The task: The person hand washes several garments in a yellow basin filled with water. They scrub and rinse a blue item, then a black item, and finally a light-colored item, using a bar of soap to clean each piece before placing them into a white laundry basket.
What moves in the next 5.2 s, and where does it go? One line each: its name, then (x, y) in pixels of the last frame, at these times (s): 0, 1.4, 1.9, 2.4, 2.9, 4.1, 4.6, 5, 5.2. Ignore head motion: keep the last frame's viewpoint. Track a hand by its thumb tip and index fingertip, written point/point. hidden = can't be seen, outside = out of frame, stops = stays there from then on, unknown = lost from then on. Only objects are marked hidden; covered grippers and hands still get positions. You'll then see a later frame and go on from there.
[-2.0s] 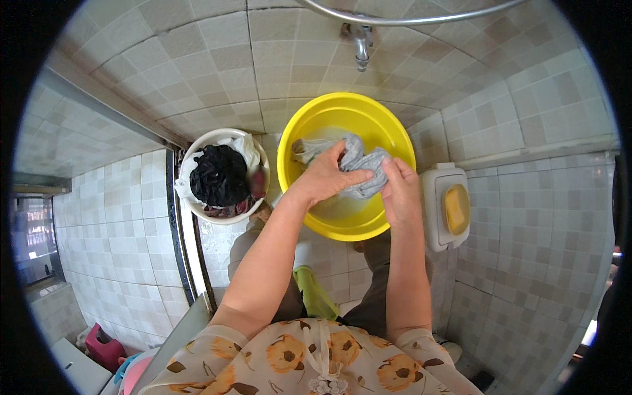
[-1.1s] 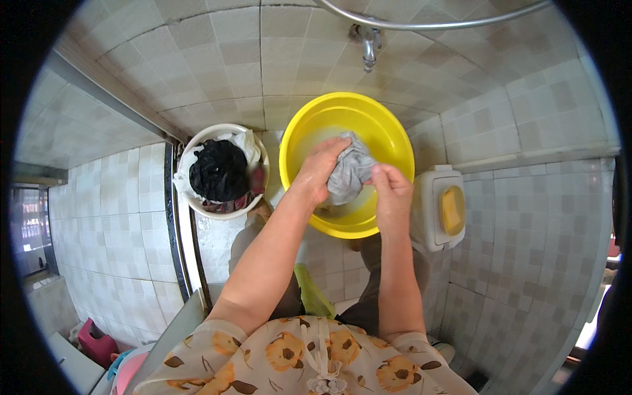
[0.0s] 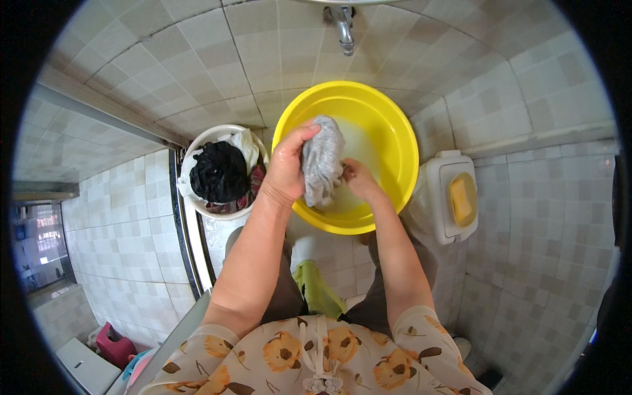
light gray garment: (322, 161) (361, 154) (358, 152) (344, 152) (367, 157) (380, 159) (332, 165) (325, 168) (361, 170)
left hand: (310, 127)/(326, 121) (346, 144)/(326, 156) (329, 127)/(341, 146) (332, 129)/(342, 141) (355, 169)/(355, 160) (333, 134)/(337, 145) (315, 124)/(346, 125) (333, 154)/(342, 133) (324, 158)/(319, 140)
right hand: (345, 171)/(343, 156) (410, 139)/(401, 138) (395, 161)/(389, 161) (360, 158)/(362, 156) (404, 157)/(393, 148) (444, 128)/(435, 125) (371, 184)/(373, 167) (370, 178)/(368, 169) (403, 168)/(399, 160)

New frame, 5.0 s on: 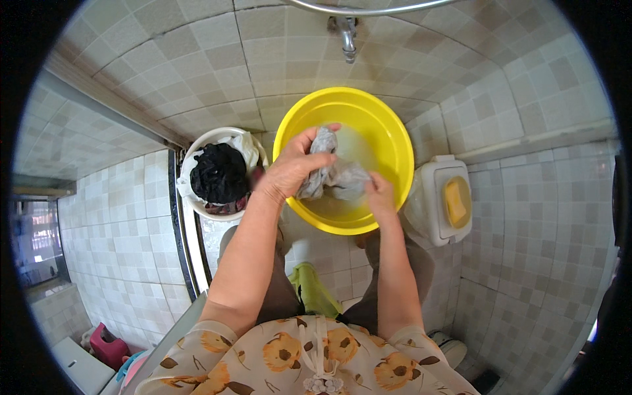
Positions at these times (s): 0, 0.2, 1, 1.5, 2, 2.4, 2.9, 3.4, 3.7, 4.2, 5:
light gray garment: (328, 170) (363, 173) (334, 161) (346, 153) (348, 165) (345, 165) (347, 176) (330, 180) (343, 181) (347, 200) (361, 185)
yellow bar of soap: (455, 202) (455, 202) (455, 202) (455, 202) (456, 201) (449, 184) (312, 147) (337, 161) (364, 150) (319, 164) (411, 196)
left hand: (338, 156)/(346, 136) (328, 160)/(323, 143) (327, 144)/(342, 140) (362, 164)/(360, 141) (361, 166)/(360, 143) (363, 161)/(361, 138) (364, 163)/(360, 142) (365, 164)/(367, 149) (345, 144)/(368, 138) (340, 154)/(360, 135) (344, 184)/(363, 150)
right hand: (370, 182)/(368, 173) (403, 172)/(399, 165) (345, 211)/(345, 197) (340, 192)/(338, 169) (455, 208)/(464, 184) (440, 192)/(439, 169) (307, 155)/(310, 133) (337, 166)/(340, 149) (358, 151)/(366, 129) (318, 165)/(325, 136) (392, 172)/(390, 163)

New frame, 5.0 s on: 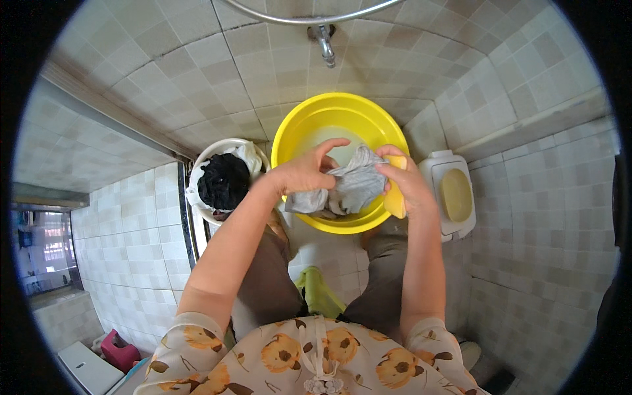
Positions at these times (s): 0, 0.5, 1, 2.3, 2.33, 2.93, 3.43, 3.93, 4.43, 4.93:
light gray garment: (348, 183) (319, 158) (320, 168) (301, 164) (302, 163) (323, 141) (307, 150) (314, 153) (309, 148) (323, 145)
yellow bar of soap: (395, 188) (366, 192) (303, 158) (349, 184) (352, 183) (396, 135) (332, 171) (355, 168) (383, 158) (375, 163)
left hand: (331, 182)/(348, 149) (320, 142)/(321, 140) (321, 145)/(328, 137) (287, 137)/(304, 132) (286, 136)/(302, 131) (336, 138)/(330, 130) (337, 140)/(331, 131) (299, 116)/(324, 113) (346, 133)/(324, 133) (312, 122)/(325, 123)
right hand: (375, 167)/(374, 159) (341, 191)/(347, 179) (296, 162)/(304, 132) (343, 163)/(334, 156) (343, 167)/(337, 158) (393, 125)/(394, 119) (329, 173)/(338, 156) (369, 144)/(371, 142) (387, 136)/(387, 141) (401, 124)/(397, 128)

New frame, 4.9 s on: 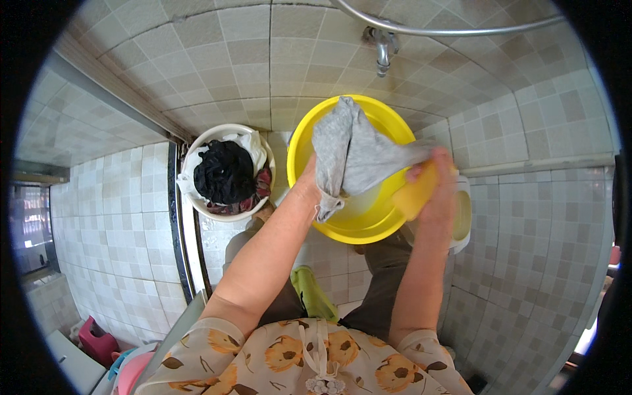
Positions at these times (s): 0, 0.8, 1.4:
light gray garment: (355, 155) (341, 159) (339, 177)
yellow bar of soap: (419, 191) (368, 200) (359, 190)
left hand: (349, 130)/(358, 131) (352, 138)/(370, 139) (341, 151)/(357, 144)
right hand: (438, 151)/(432, 153) (345, 187)/(357, 157) (354, 134)/(360, 138)

